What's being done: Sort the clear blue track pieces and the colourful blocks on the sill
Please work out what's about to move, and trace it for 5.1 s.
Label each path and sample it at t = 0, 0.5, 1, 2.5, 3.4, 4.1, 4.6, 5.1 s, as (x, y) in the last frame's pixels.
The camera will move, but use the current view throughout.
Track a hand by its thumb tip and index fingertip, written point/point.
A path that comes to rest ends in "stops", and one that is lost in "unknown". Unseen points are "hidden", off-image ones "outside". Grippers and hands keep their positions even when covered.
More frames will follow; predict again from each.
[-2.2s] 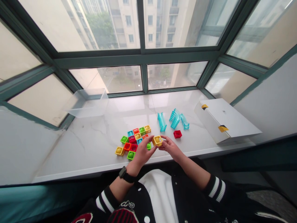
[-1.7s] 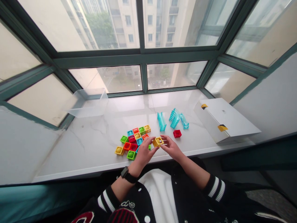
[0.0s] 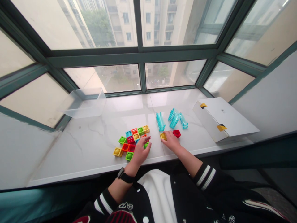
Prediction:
green block: (146, 146) (146, 146) (146, 146) (146, 148) (158, 144) (157, 146) (157, 147) (170, 146)
left hand: (150, 143)/(151, 138) (144, 142)/(144, 138) (134, 142)/(134, 139) (143, 146)/(147, 140) (145, 146)/(147, 139) (156, 151)/(154, 143) (159, 152)/(155, 144) (157, 153)/(157, 145)
right hand: (162, 139)/(163, 132) (176, 133)/(175, 129) (175, 135)/(175, 131) (149, 151)/(146, 144) (161, 149)/(161, 140) (157, 149)/(157, 143) (159, 149)/(158, 140) (169, 149)/(169, 143)

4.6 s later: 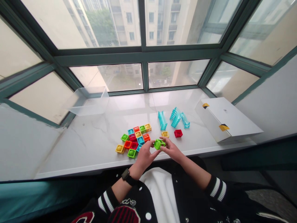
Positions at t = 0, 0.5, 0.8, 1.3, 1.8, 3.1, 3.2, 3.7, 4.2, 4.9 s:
green block: (159, 144) (172, 144) (169, 146) stops
blue block: (139, 147) (139, 147) (139, 147) (139, 147) (139, 147) (141, 148) (141, 148) (160, 136) (180, 130) (176, 133)
left hand: (160, 150)/(156, 142) (159, 150)/(159, 143) (158, 151)/(160, 145) (156, 149)/(158, 144) (141, 143)/(142, 140) (139, 140)/(140, 141) (139, 140)/(140, 141) (139, 140)/(140, 140) (139, 140)/(140, 140) (144, 139)/(144, 134)
right hand: (160, 147)/(159, 138) (170, 148)/(170, 141) (167, 151)/(168, 143) (166, 151)/(166, 144) (167, 151)/(166, 142) (140, 155)/(142, 147) (140, 154)/(142, 147) (163, 140)/(165, 132) (183, 133)/(180, 128) (178, 138)/(177, 131)

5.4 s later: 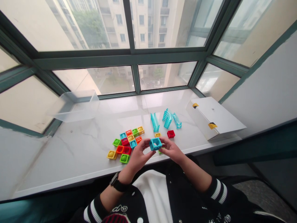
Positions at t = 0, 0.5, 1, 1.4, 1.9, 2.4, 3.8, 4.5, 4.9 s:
blue block: (155, 144) (162, 144) (178, 142) (175, 145) stops
orange block: (139, 140) (139, 140) (139, 140) (139, 140) (139, 140) (139, 140) (139, 142) (140, 146) (145, 139)
left hand: (155, 151)/(152, 142) (153, 152)/(152, 142) (128, 148)/(127, 144) (126, 148)/(126, 144) (126, 148)/(126, 145) (125, 149)/(125, 146) (135, 139)/(135, 133) (134, 144)/(136, 139) (134, 143)/(136, 138)
right hand: (159, 150)/(156, 139) (163, 147)/(162, 137) (178, 146)/(177, 138) (175, 149)/(172, 142) (175, 143)/(175, 136) (170, 136)/(168, 131) (143, 145)/(137, 139) (141, 146)/(139, 143) (146, 143)/(146, 136)

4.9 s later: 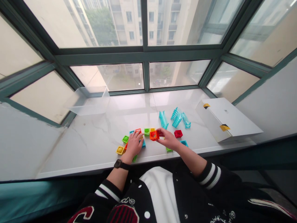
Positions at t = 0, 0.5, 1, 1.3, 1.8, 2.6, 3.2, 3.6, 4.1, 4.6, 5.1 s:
orange block: (155, 135) (159, 136) (158, 139) (158, 140) (178, 131) (190, 132) stops
left hand: (142, 139)/(144, 134) (161, 144)/(155, 134) (158, 144)/(155, 135) (159, 145)/(155, 137) (152, 142)/(150, 135) (137, 144)/(137, 140) (137, 143)/(136, 140) (135, 143)/(135, 140) (134, 144)/(133, 141) (132, 144)/(132, 141) (141, 141)/(142, 135)
right hand: (156, 140)/(155, 133) (159, 142)/(161, 135) (160, 142)/(160, 135) (160, 147)/(158, 134) (175, 136)/(177, 125) (188, 135)/(191, 127) (190, 135)/(191, 126) (181, 134)/(177, 130) (180, 134)/(176, 131) (178, 132)/(174, 129) (159, 143)/(154, 136)

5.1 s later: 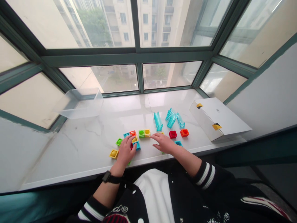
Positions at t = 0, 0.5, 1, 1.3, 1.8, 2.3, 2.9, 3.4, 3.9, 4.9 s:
yellow block: (148, 133) (147, 133) (146, 144) (146, 147) (153, 141) (152, 143) (150, 143) (168, 134) (166, 133) (161, 133)
green block: (142, 133) (142, 134) (142, 140) (143, 141) (143, 144) stops
left hand: (136, 143)/(136, 137) (134, 145)/(133, 138) (141, 147)/(143, 139) (141, 147)/(143, 142) (141, 148)/(143, 144) (151, 149)/(149, 137) (150, 147)/(149, 140) (158, 144)/(157, 133) (161, 140)/(159, 132) (161, 139)/(160, 135)
right hand: (154, 145)/(148, 137) (148, 140)/(145, 130) (145, 147)/(147, 141) (147, 150)/(147, 145) (156, 145)/(154, 136) (156, 144)/(153, 139) (153, 149)/(152, 138) (170, 138)/(167, 130) (170, 135)/(165, 129) (165, 135)/(161, 130)

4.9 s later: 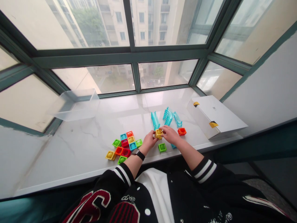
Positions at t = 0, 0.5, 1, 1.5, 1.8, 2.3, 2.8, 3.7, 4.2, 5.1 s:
green block: (139, 143) (139, 143) (139, 143) (139, 143) (139, 143) (139, 143) (139, 143) (140, 144) (149, 137) (144, 146)
left hand: (159, 139)/(157, 134) (158, 139)/(157, 135) (158, 139)/(157, 135) (158, 140)/(157, 134) (144, 136)/(145, 131) (115, 150)/(116, 148) (128, 149)/(129, 145) (133, 146)/(134, 142) (135, 144)/(135, 138) (145, 147)/(142, 142)
right hand: (163, 135)/(158, 130) (163, 135)/(158, 130) (163, 135)/(158, 130) (163, 135)/(158, 130) (163, 135)/(158, 130) (162, 136)/(159, 128) (152, 140)/(148, 136) (145, 145)/(141, 141) (155, 136)/(152, 133) (151, 144)/(148, 138)

